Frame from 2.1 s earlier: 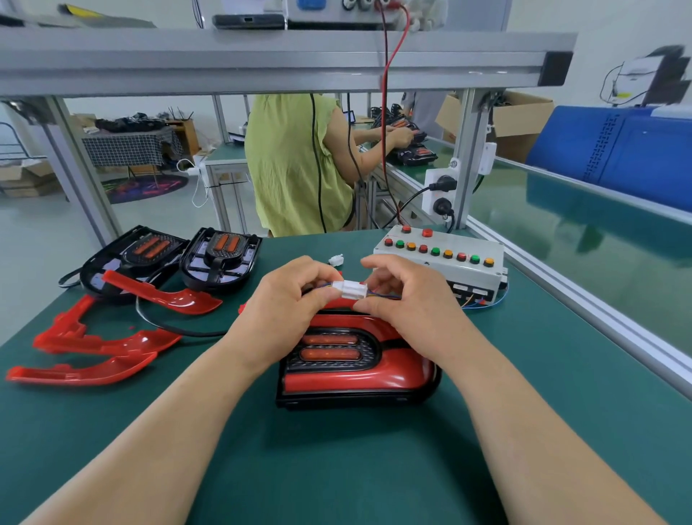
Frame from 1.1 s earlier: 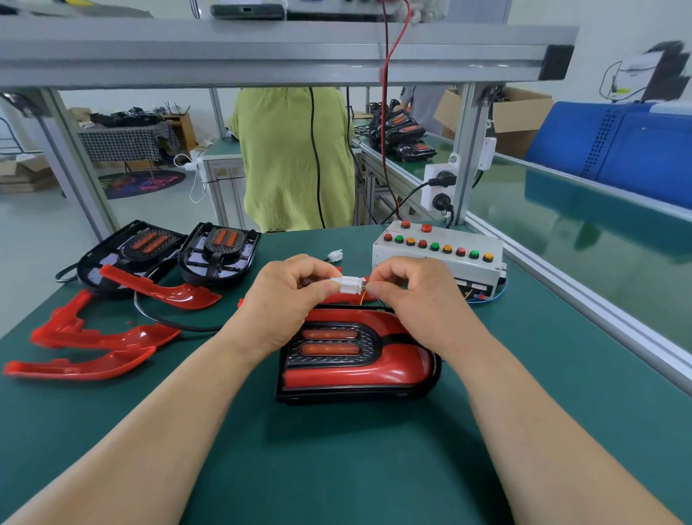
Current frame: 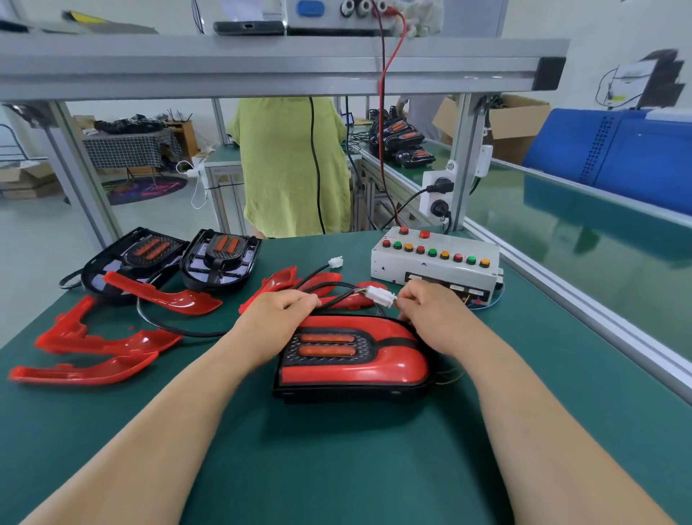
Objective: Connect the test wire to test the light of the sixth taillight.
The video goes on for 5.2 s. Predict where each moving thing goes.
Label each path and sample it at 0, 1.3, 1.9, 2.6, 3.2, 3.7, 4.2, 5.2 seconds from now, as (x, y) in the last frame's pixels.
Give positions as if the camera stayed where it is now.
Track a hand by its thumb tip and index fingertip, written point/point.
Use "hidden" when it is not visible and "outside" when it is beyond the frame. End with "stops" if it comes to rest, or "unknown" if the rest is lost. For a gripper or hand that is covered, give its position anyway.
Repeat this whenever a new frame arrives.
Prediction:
red and black taillight: (353, 354) (338, 353) (336, 350) stops
multicolored test wires with white connector: (389, 299) (373, 294) stops
left hand: (313, 294)/(326, 304) (300, 270)/(321, 287) stops
right hand: (397, 297)/(395, 309) (393, 311)/(385, 291) (411, 256)/(403, 257) (366, 280)/(387, 294) (367, 282)/(388, 287) (370, 285)/(392, 288) (373, 282)/(390, 288) (384, 265)/(401, 254)

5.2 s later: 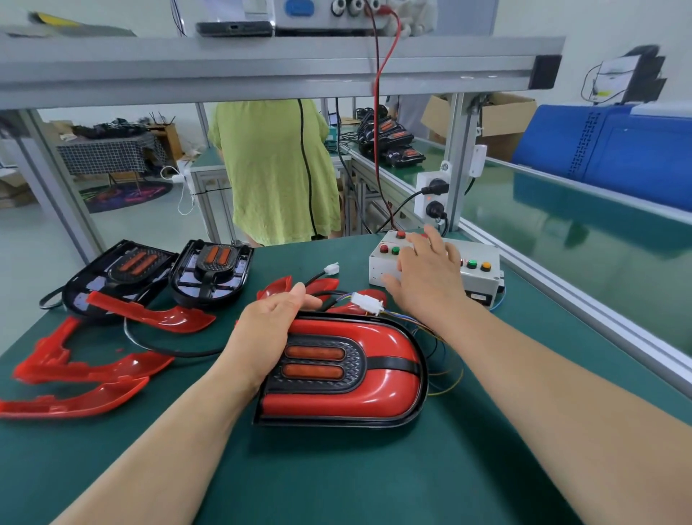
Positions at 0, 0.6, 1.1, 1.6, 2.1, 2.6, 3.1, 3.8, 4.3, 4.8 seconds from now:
right hand: (383, 272)/(400, 260) (386, 279)/(397, 249) (386, 282)/(396, 251) (388, 286)/(394, 252) (388, 287)/(394, 251) (388, 288)/(393, 254) (388, 290)/(393, 253) (389, 294)/(392, 252) stops

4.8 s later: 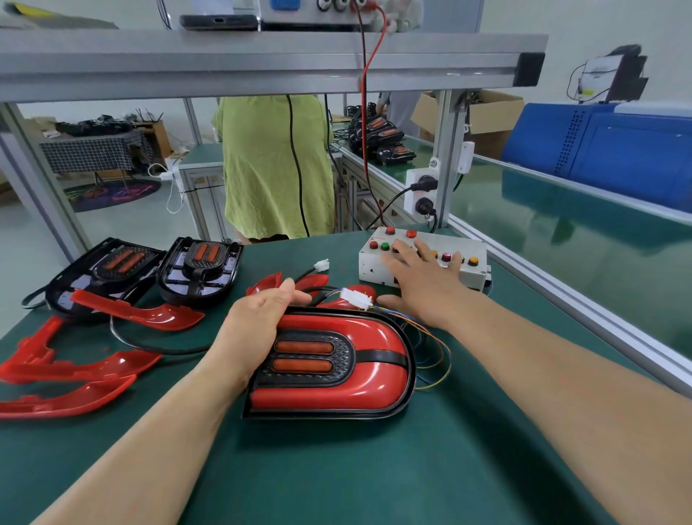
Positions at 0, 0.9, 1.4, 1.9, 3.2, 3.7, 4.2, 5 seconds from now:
red and black taillight: (330, 362) (330, 361) (330, 360) (376, 371) (367, 377) stops
multicolored test wires with white connector: (367, 302) (363, 303) (360, 300) (387, 299) (377, 310) (379, 302) (366, 294) (368, 299)
left hand: (287, 276)/(314, 295) (287, 277)/(314, 294) (268, 268)/(304, 298) (256, 327)/(294, 302) (290, 300)/(281, 276) (342, 276)/(346, 288) (351, 294)/(358, 291) (357, 298)/(365, 292)
right hand: (376, 293)/(382, 250) (350, 282)/(375, 315) (351, 293)/(354, 311) (378, 295)/(372, 304) (370, 305)/(374, 319) (365, 297)/(373, 311) (368, 306)/(363, 298) (366, 291)/(361, 309)

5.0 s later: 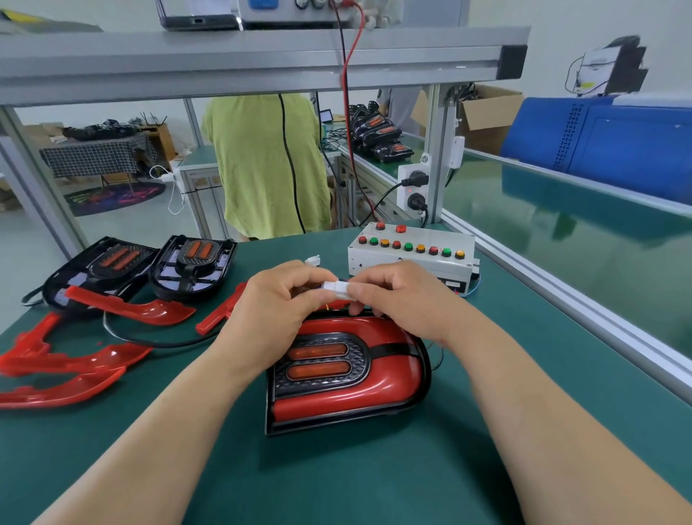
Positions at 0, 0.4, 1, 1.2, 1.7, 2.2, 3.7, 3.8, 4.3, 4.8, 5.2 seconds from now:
multicolored test wires with white connector: (347, 290) (355, 292) (361, 295) (359, 295) (356, 289) (359, 288) (443, 364) stops
left hand: (337, 290)/(344, 283) (340, 295)/(351, 287) (342, 292)/(349, 296) (342, 298)/(350, 285) (335, 290)/(346, 288) (338, 290)/(350, 288) (300, 288)/(313, 280) (300, 287)/(314, 281) (303, 283)/(317, 286) (304, 295)/(312, 304) (321, 292)/(334, 293)
right hand: (346, 283)/(341, 301) (352, 288)/(352, 300) (355, 278)/(368, 317) (351, 284)/(360, 308) (346, 301)/(341, 285) (349, 301)/(344, 285) (343, 277)/(348, 303) (336, 289)/(341, 301) (331, 311)/(322, 289) (340, 291)/(328, 288) (337, 288)/(332, 289)

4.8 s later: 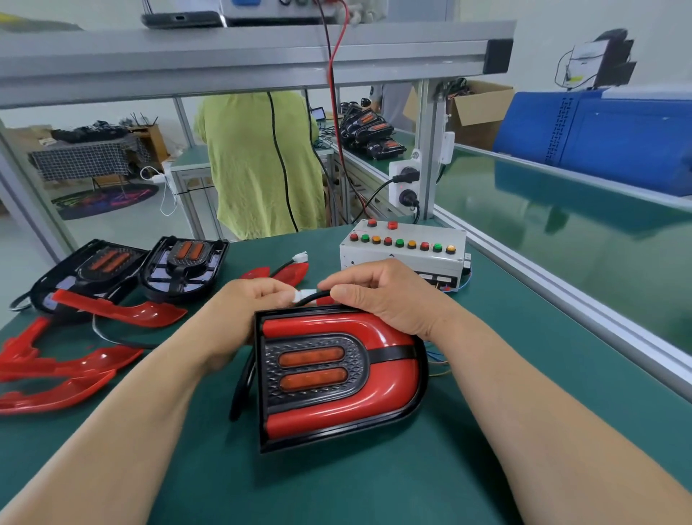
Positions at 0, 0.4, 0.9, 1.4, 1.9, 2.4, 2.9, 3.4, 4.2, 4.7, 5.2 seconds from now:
red and black taillight: (341, 372) (346, 365) (302, 279) (280, 234) (303, 257) (314, 252) (328, 254) (325, 285) (319, 291) (329, 274) (361, 242)
left hand: (295, 293)/(303, 302) (311, 290)/(325, 291) (241, 247)/(284, 269) (218, 251)/(287, 265) (226, 250)/(288, 255) (235, 254)/(292, 254) (244, 264)/(289, 258) (269, 270)/(301, 277) (288, 281)/(300, 285) (279, 260)/(309, 268) (301, 240)/(335, 248)
right hand: (330, 288)/(318, 286) (327, 286)/(322, 286) (391, 219)/(363, 244) (303, 299)/(289, 318) (316, 326)/(314, 318) (375, 235)/(330, 259) (380, 223)/(328, 238) (367, 232)/(320, 266) (347, 246)/(318, 284) (360, 234)/(333, 270) (401, 189)/(371, 235)

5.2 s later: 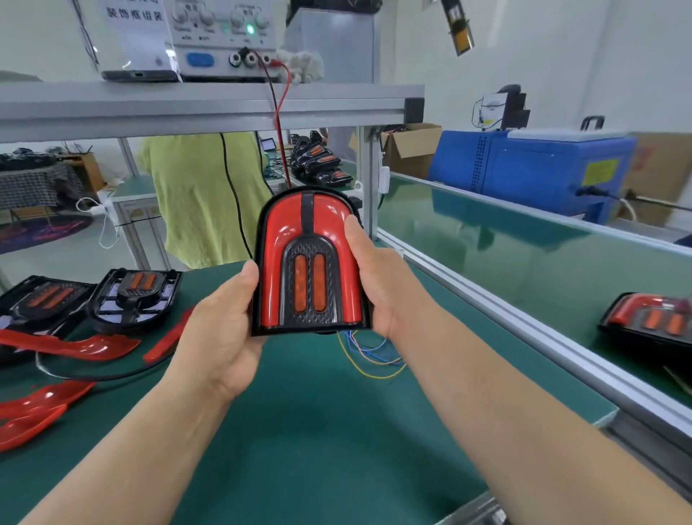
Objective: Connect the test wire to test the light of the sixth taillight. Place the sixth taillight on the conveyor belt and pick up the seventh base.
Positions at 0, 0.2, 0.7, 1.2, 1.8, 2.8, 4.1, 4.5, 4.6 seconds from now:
red and black taillight: (309, 262) (339, 253) (483, 225) outside hidden outside outside hidden hidden
left hand: (257, 263)/(288, 269) (280, 247)/(307, 252) (398, 212)/(428, 224) (647, 187)/(683, 203) outside outside outside (446, 243)/(437, 218) (393, 250)/(385, 227)
right hand: (340, 218)/(318, 257) (371, 209)/(347, 246) (515, 187)/(479, 207) outside outside outside outside (473, 238)/(453, 219) (419, 246)/(402, 230)

